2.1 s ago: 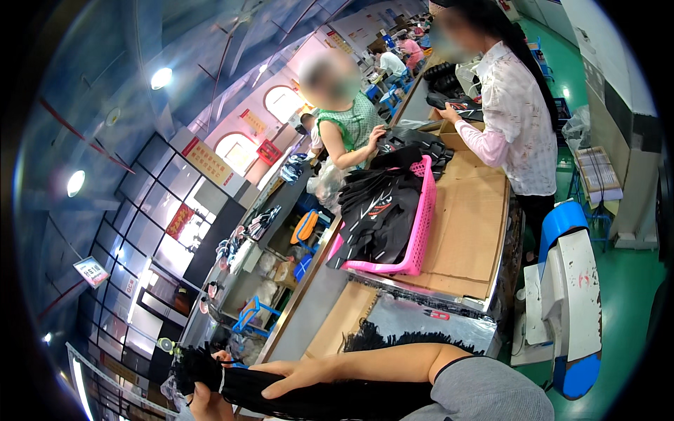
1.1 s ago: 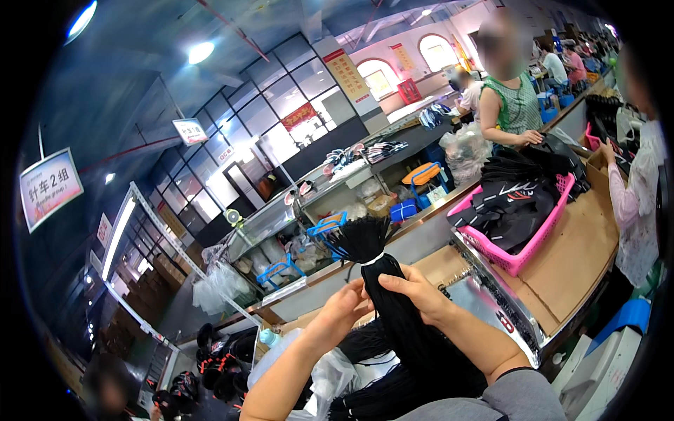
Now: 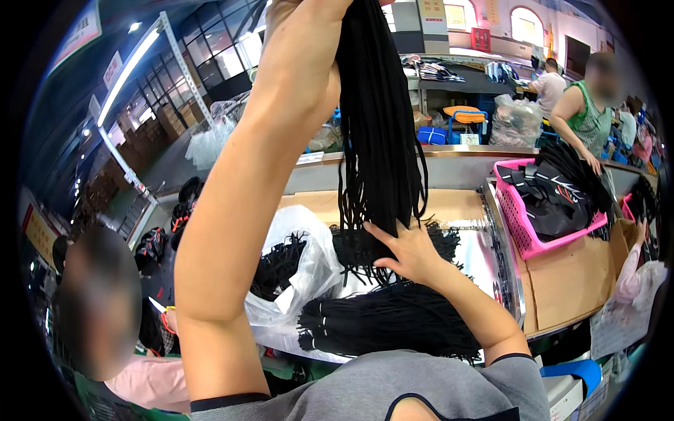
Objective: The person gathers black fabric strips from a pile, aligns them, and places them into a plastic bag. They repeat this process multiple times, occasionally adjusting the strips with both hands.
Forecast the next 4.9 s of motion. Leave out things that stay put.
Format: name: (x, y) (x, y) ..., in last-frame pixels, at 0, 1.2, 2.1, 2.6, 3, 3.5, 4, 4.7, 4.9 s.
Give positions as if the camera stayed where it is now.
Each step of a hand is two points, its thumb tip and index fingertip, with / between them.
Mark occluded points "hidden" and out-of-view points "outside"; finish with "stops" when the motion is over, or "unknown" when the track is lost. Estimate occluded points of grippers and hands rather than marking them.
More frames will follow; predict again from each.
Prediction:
thick bundle of black strips: (377, 105) (323, 127) (221, 153) (223, 180) (223, 168) (160, 190) (154, 208) (142, 175) (156, 169)
left hand: outside outside (200, 42)/(204, 47) (155, 79)/(171, 87) (128, 70)/(152, 73) (103, 86)/(107, 92) (102, 118)/(115, 109) (232, 257)/(219, 242) (256, 263)/(245, 250)
right hand: (377, 258)/(368, 220) (355, 262)/(362, 240) (373, 258)/(372, 227) (266, 271)/(265, 233) (338, 297)/(321, 275) (303, 203)/(295, 171) (92, 171)/(99, 154) (83, 111)/(87, 114) (88, 91)/(91, 95)

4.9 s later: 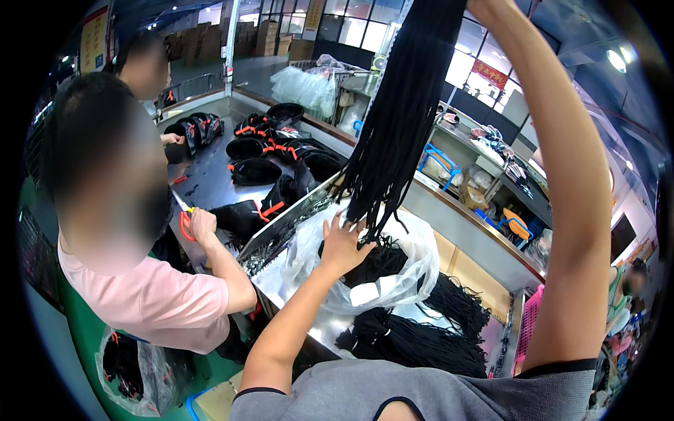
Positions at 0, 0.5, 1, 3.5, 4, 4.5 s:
thick bundle of black strips: (409, 95) (386, 84) (390, 57) (342, 100) (326, 83) (305, 98)
left hand: (369, 247)/(363, 227) (313, 167)/(273, 122) (356, 243)/(350, 224) (271, 259)/(278, 260) (263, 261)/(269, 262) (255, 268)/(261, 268)

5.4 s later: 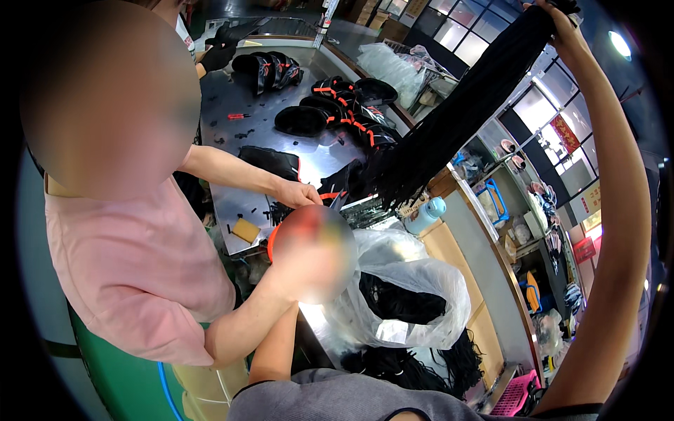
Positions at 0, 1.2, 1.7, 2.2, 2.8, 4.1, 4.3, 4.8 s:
thick bundle of black strips: (469, 105) (531, 133) (617, 253) outside (416, 393) (415, 387) stops
thin bundle of black strips: hidden hidden hidden hidden hidden (439, 297) (454, 297) (456, 310)
left hand: (297, 243)/(302, 247) (282, 260)/(285, 265) (296, 241)/(287, 231) (309, 252)/(306, 237) (354, 303)/(358, 293) (439, 295)/(434, 289) (467, 284)/(459, 284) (471, 275)/(466, 275)
right hand: outside (581, 32)/(572, 28) unknown

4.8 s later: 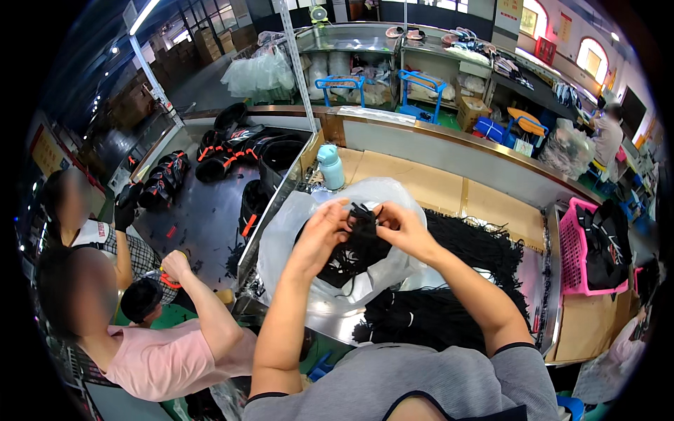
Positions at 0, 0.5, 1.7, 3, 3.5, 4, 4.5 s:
thin bundle of black strips: (360, 242) (378, 226) (362, 234) (385, 118) (463, 73) (528, 40) (606, 140)
left hand: (334, 206)/(345, 203) (333, 210)/(337, 184) (352, 175)/(345, 164) (373, 207)/(382, 208) (395, 244)/(379, 196) (490, 206)/(485, 164) (389, 306)/(408, 269)
right hand: (377, 230)/(375, 217) (402, 184)/(388, 160) (379, 178)/(367, 173) unknown

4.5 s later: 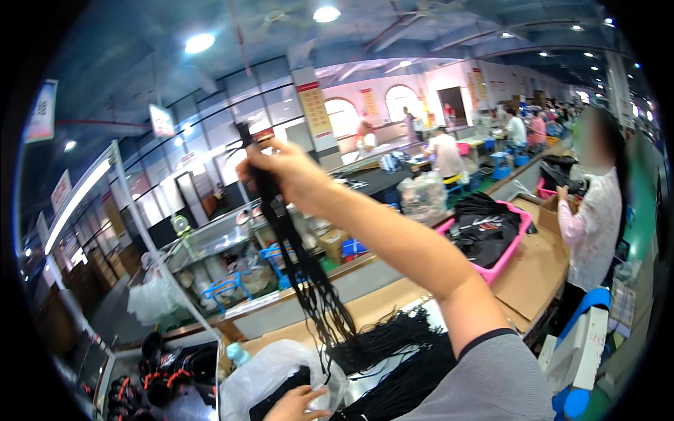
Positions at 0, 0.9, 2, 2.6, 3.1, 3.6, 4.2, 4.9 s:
thin bundle of black strips: (295, 253) (274, 343) (368, 388) hidden hidden hidden hidden hidden
translucent white plastic bag: (279, 387) (279, 387) (279, 387) (277, 405) (272, 400) (283, 399) (294, 406) (282, 403)
left hand: (307, 415)/(302, 388) (194, 295)/(205, 279) outside/(304, 417) outside (299, 409)/(292, 405) (292, 400)/(282, 394) (328, 406)/(328, 401) (267, 377)/(255, 369)
right hand: (245, 155)/(245, 157) (331, 398)/(314, 393) (402, 362)/(391, 352) (316, 405)/(306, 391) (266, 357)/(265, 356) (304, 366)/(297, 361) (302, 369)/(297, 366) (312, 378)/(296, 373)

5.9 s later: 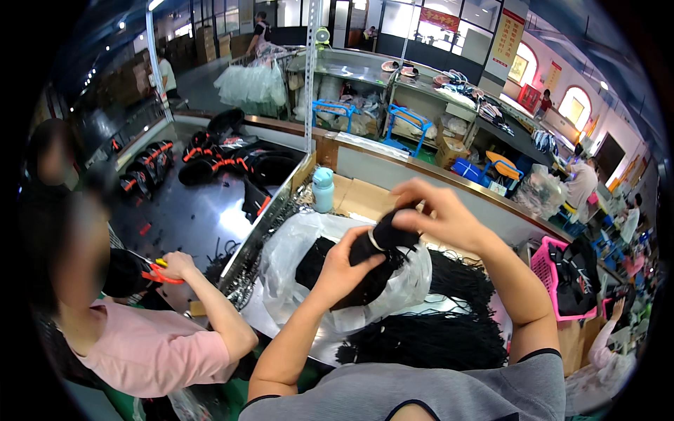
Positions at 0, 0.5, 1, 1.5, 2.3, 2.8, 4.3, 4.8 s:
thick bundle of black strips: (369, 263) (378, 261) (387, 271) (391, 272) (406, 266) (389, 280) (437, 119) (439, 136)
left hand: (379, 255)/(371, 229) (365, 235)/(367, 225) (389, 247)/(372, 226) (386, 256)/(387, 223) (411, 277)/(398, 247) (394, 246)/(394, 232) (425, 230)/(419, 183) (385, 281)/(380, 243)
right hand: (397, 219)/(396, 194) (391, 250)/(390, 222) (405, 243)/(404, 229) (410, 260)/(408, 244) (421, 242)/(414, 237) (392, 261)/(386, 244) outside outside

